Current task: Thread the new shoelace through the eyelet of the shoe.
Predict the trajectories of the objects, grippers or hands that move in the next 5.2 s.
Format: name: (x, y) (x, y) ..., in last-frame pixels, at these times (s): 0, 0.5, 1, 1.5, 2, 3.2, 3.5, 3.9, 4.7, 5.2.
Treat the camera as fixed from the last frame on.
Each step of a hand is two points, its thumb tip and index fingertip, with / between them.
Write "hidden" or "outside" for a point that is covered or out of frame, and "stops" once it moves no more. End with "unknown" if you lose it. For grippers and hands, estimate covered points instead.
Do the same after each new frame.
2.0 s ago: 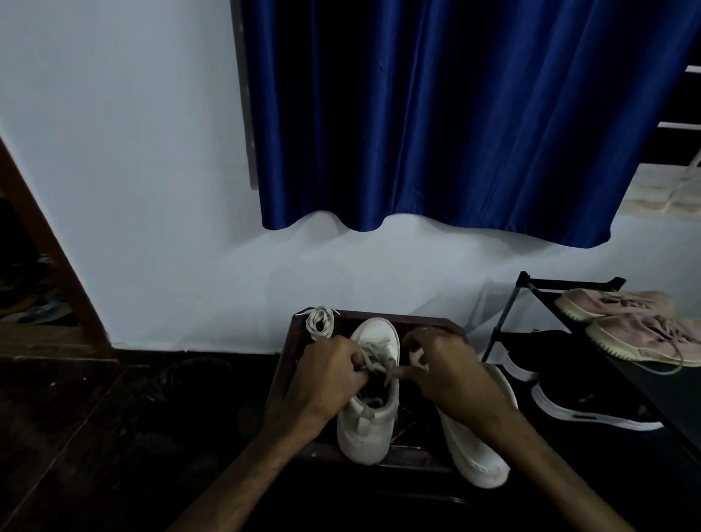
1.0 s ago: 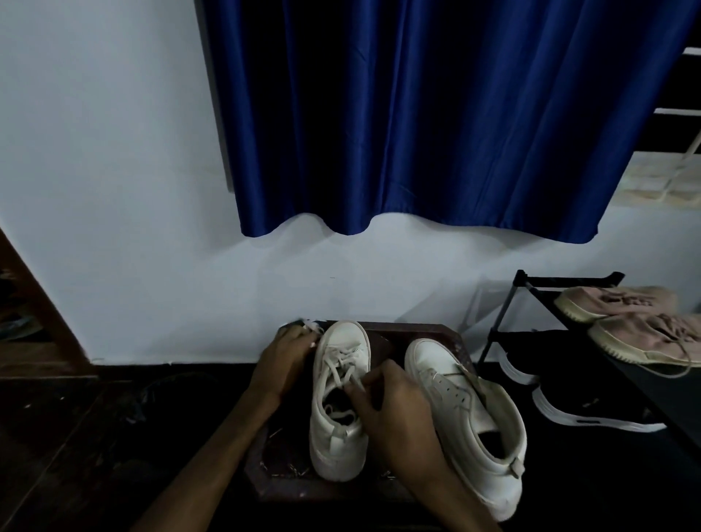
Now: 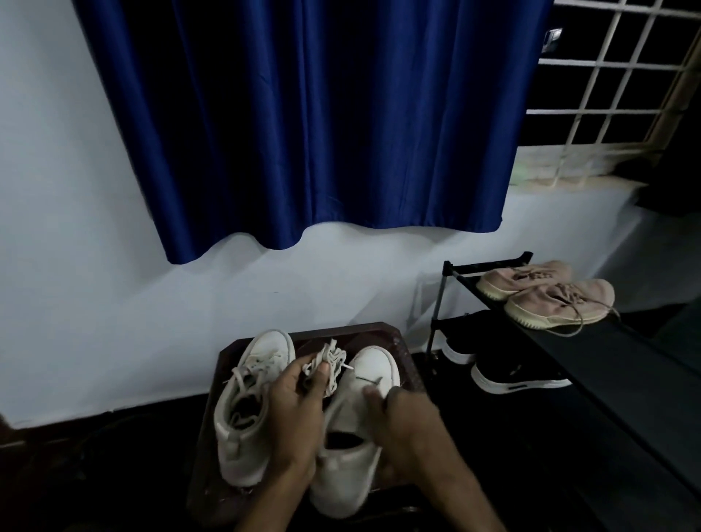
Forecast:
white shoelace: (328, 365) (334, 338) (312, 341) (390, 388) (383, 380) (366, 368) (350, 361) (378, 368) (324, 360) (316, 356)
left hand: (326, 362)/(333, 358) (325, 336)/(335, 325) (266, 308)/(271, 317) (350, 348)/(347, 346) (378, 388)/(375, 390) (356, 357)/(352, 361) (345, 353)/(343, 357) (340, 370)/(333, 364) (326, 369)/(331, 381) (328, 381)/(333, 378)
right hand: (366, 387)/(385, 409) (367, 341)/(350, 354) (438, 284)/(433, 281) (403, 364)/(405, 365) (388, 384)/(389, 385) (369, 364)/(368, 363) (352, 367)/(354, 369) (350, 330)/(351, 338) (337, 375)/(344, 375) (338, 378)/(340, 375)

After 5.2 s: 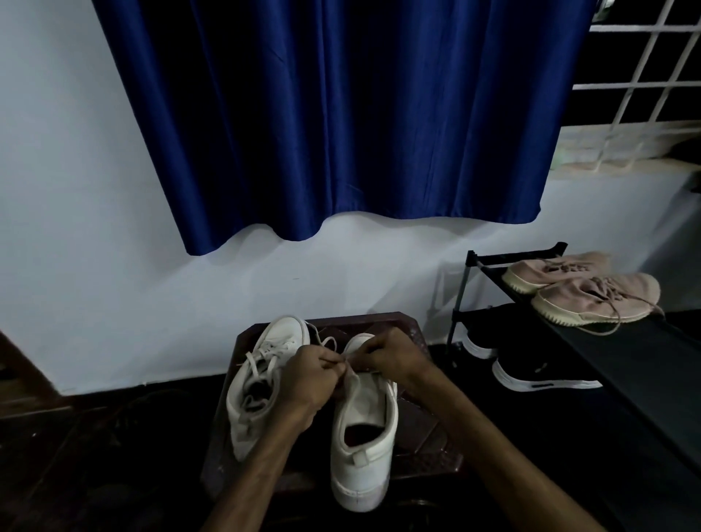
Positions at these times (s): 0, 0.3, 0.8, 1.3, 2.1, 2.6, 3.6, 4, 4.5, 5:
white shoelace: (329, 344) (326, 345) (319, 346) (323, 347) (341, 368) (332, 354) (317, 346) (326, 365) (345, 369) (355, 373)
left hand: (340, 369)/(345, 366) (339, 376)/(346, 366) (340, 368)/(346, 360) (321, 350)/(325, 357) (334, 343)/(332, 347) (319, 343)/(319, 347) (287, 310)/(286, 325) (296, 326)/(308, 331) (341, 366)/(342, 367) (344, 364)/(338, 370)
right hand: (350, 367)/(352, 364) (357, 363)/(353, 359) (366, 370)/(359, 374) (338, 351)/(359, 366) (368, 349)/(364, 355) (370, 381)/(361, 356) (370, 376)/(360, 351) (383, 369)/(398, 375) (384, 373)/(390, 371) (390, 365)/(412, 384)

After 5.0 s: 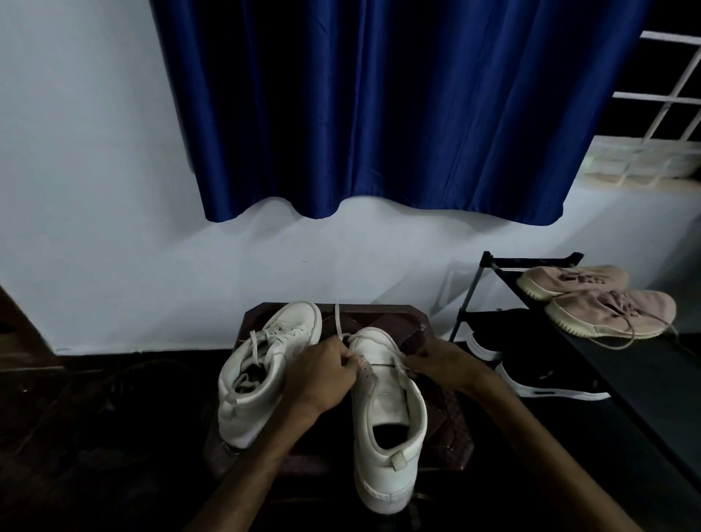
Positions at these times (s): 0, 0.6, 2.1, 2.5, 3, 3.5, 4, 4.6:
white shoelace: (367, 362) (344, 352) (327, 335) (355, 348) (397, 346) (356, 356) (335, 327) (384, 352)
white sneaker without lace: (387, 419) (387, 419) (374, 405) (371, 409) (371, 409) (371, 409) (375, 406) (427, 454)
left hand: (358, 352)/(350, 357) (341, 321)/(347, 339) (284, 290)/(299, 298) (293, 273)/(297, 299) (304, 267)/(310, 295) (311, 234)/(323, 260) (288, 232)/(260, 244) (305, 175)/(283, 195)
right hand: (402, 358)/(423, 379) (402, 352)/(410, 350) (372, 337)/(373, 344) (413, 311)/(404, 316) (484, 166)/(468, 176) (365, 293)/(355, 298) (367, 369)/(367, 328) (479, 210)/(445, 222)

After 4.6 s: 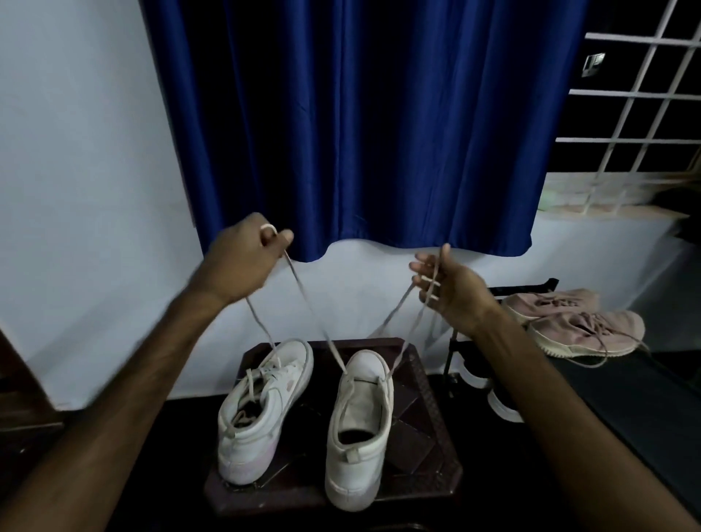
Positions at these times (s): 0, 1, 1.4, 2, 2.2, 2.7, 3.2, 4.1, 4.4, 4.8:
white shoelace: (367, 380) (324, 69) (347, 21) (381, 4) (384, 16) (342, 228) (339, 375) (341, 239) (371, 58) (390, 10)
left hand: (290, 231)/(273, 248) outside outside outside outside outside (349, 326)/(349, 337) (370, 93)/(373, 98) outside outside
right hand: (443, 249)/(415, 260) outside outside outside outside (451, 24)/(442, 3) (384, 378)/(390, 384) (425, 98)/(421, 95) outside outside

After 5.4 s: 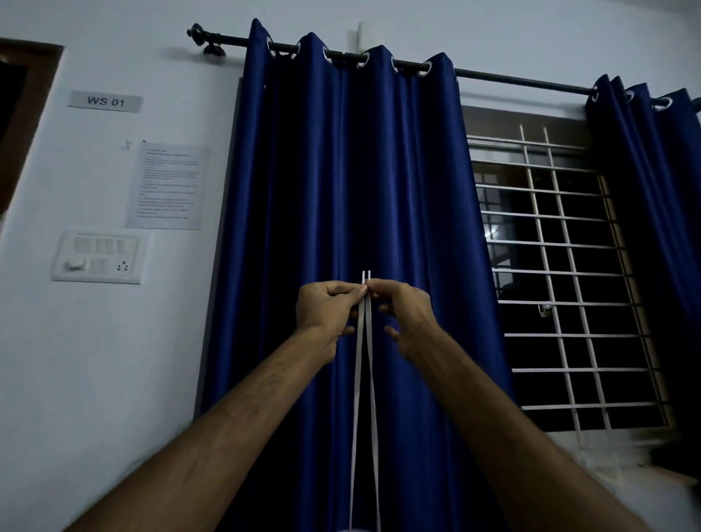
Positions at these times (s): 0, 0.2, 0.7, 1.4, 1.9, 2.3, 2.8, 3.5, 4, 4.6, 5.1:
white shoelace: (359, 400) (360, 409) (360, 419) outside outside outside outside outside outside outside outside
left hand: (365, 286)/(365, 287) (364, 287)/(363, 288) (365, 287)/(364, 289) (289, 481)/(288, 485) outside outside outside outside outside outside outside
right hand: (368, 285)/(369, 288) (369, 286)/(369, 288) (375, 287)/(373, 287) (401, 444)/(403, 447) outside outside outside outside outside outside outside

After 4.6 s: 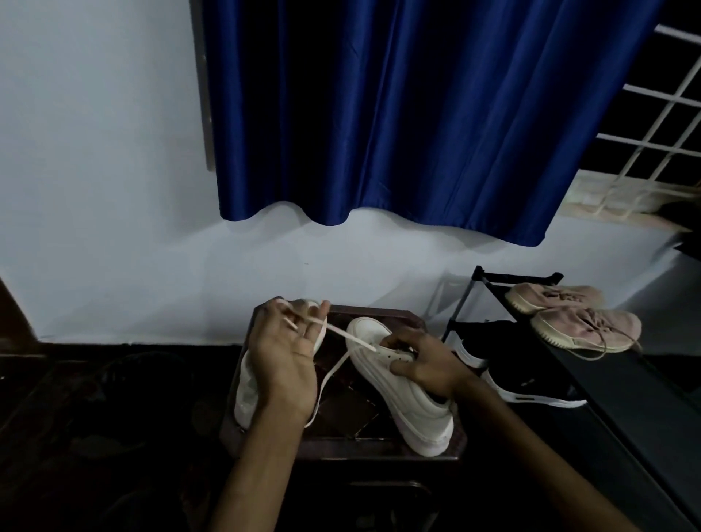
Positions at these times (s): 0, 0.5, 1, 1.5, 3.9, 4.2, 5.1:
white shoelace: (340, 332) (369, 346) (366, 380) (368, 372) (324, 283) (385, 302) (375, 391)
left hand: (282, 302)/(290, 310) (364, 347)/(371, 355) (364, 340)/(347, 340) (367, 389)/(354, 414) (376, 414)/(361, 391) (377, 410)/(362, 397) (398, 337)/(398, 340)
right hand: (389, 366)/(381, 350) (387, 367)/(380, 352) (389, 369)/(380, 347) (388, 367)/(393, 328) (380, 223)/(367, 215) (430, 169)/(433, 165) (413, 344)/(419, 353)

